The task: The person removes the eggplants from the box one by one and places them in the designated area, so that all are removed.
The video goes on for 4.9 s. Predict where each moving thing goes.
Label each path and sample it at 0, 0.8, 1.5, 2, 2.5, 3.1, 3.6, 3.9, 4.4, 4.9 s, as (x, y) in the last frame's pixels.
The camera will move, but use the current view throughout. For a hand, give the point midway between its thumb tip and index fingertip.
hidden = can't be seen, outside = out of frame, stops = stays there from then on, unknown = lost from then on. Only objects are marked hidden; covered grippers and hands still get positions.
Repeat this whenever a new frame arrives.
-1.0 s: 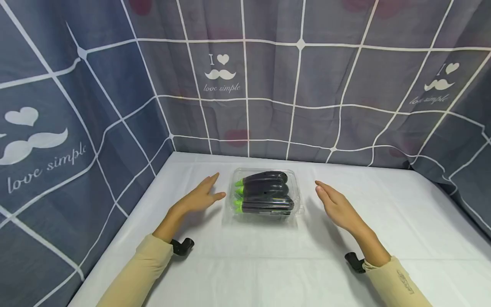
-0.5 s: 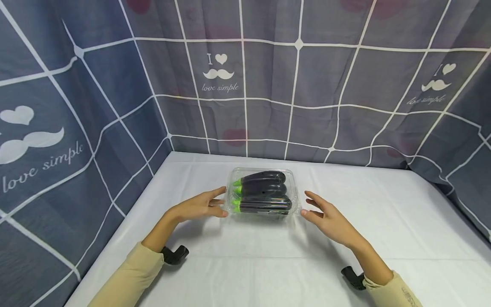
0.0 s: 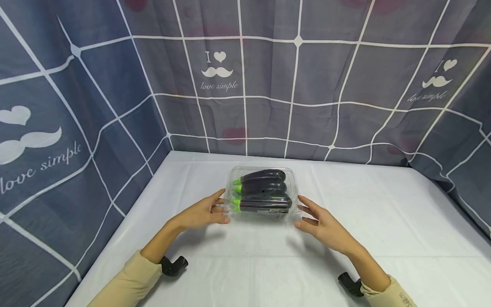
left hand: (224, 204) (226, 201) (227, 201) (228, 202) (228, 202) (228, 201) (228, 201) (228, 201) (229, 199) (229, 194)
right hand: (295, 210) (296, 210) (297, 208) (298, 208) (299, 207) (300, 208) (301, 206) (300, 207) (299, 208) (305, 180)

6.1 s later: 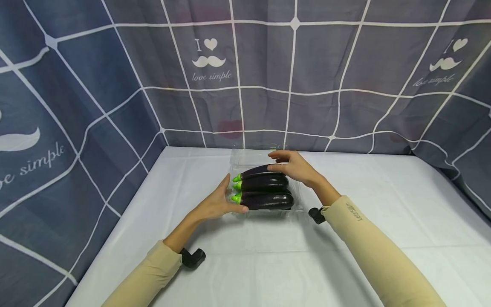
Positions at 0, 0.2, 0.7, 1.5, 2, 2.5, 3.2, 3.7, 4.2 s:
dark purple eggplant with green stem: (262, 170) (262, 170) (262, 170) (263, 170) (269, 167) (286, 170) (295, 173) (301, 176) (306, 174)
right hand: (267, 161) (263, 162) (264, 167) (266, 168) (273, 164) (292, 168) (296, 175) (299, 177) (303, 176)

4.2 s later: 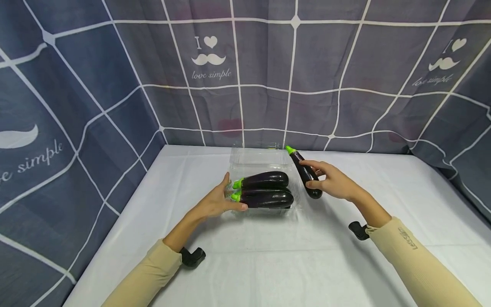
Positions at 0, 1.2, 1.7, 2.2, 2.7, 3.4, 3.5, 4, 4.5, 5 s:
dark purple eggplant with green stem: (305, 173) (317, 184) (317, 188) (314, 195) (313, 197) (312, 198) (311, 198) (306, 200) stops
right hand: (303, 174) (314, 183) (314, 188) (310, 194) (308, 197) (306, 198) (306, 197) (308, 193) stops

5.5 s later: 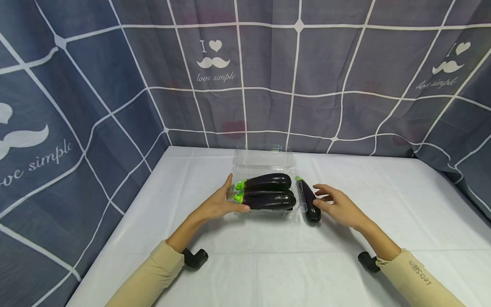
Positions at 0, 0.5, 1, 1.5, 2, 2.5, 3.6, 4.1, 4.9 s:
right hand: (313, 194) (317, 191) (311, 184) (304, 182) (288, 180) (275, 176) (260, 180) (258, 181) (261, 178)

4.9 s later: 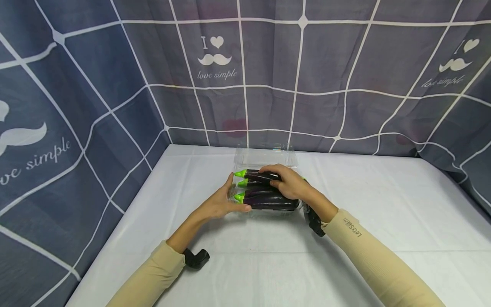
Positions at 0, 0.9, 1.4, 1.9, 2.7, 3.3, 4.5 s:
dark purple eggplant with green stem: (265, 177) (268, 169) (282, 163) (297, 167) (314, 173) (325, 179) (329, 197)
right hand: (263, 178) (265, 174) (276, 167) (292, 168) (310, 171) (321, 177) (325, 192)

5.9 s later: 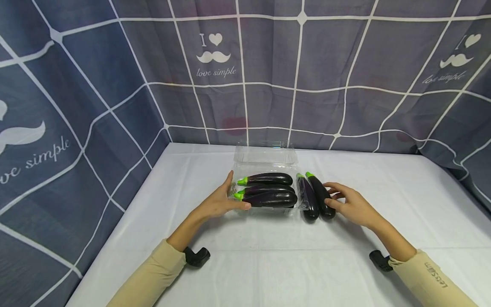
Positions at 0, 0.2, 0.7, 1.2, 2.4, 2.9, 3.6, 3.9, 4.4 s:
right hand: (324, 193) (324, 193) (325, 192) (324, 190) (285, 189) (271, 193) (255, 193) (258, 193) (261, 195)

